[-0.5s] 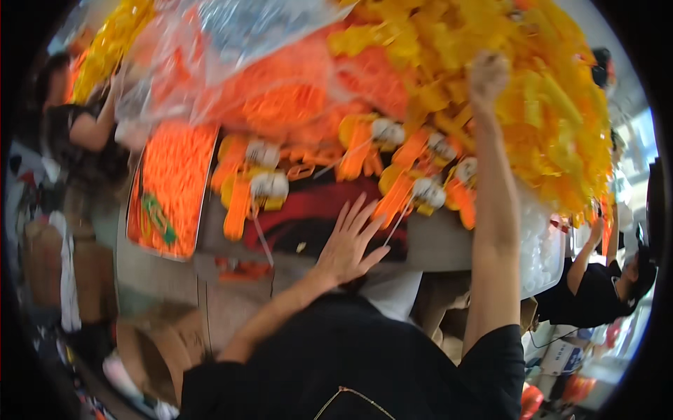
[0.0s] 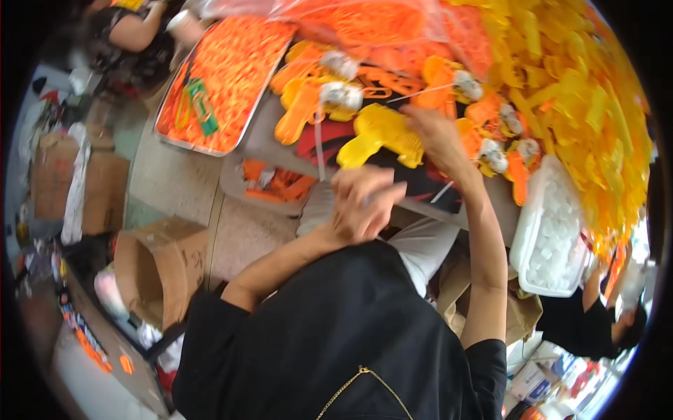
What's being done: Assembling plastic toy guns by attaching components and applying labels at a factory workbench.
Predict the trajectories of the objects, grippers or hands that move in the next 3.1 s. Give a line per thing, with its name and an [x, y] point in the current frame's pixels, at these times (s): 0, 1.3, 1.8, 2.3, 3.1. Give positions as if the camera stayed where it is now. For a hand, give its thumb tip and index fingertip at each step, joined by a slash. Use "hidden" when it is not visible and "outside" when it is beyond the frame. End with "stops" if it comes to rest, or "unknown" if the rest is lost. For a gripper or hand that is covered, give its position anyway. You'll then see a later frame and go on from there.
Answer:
yellow plastic toy gun shell: [381, 132] [387, 121] [387, 121] [387, 121] [405, 123]
white pull-string mechanism with orange tab: hidden [239, 169] [256, 179] [444, 231] [484, 171]
left hand: [393, 201]/[400, 184] [229, 179]/[226, 173] [243, 198]/[226, 171] [384, 178]/[399, 160] [393, 125]/[400, 107]
right hand: [414, 123]/[411, 111] [356, 204]/[336, 196] [302, 192]/[297, 179] [477, 190]/[455, 186] [421, 149]/[423, 150]

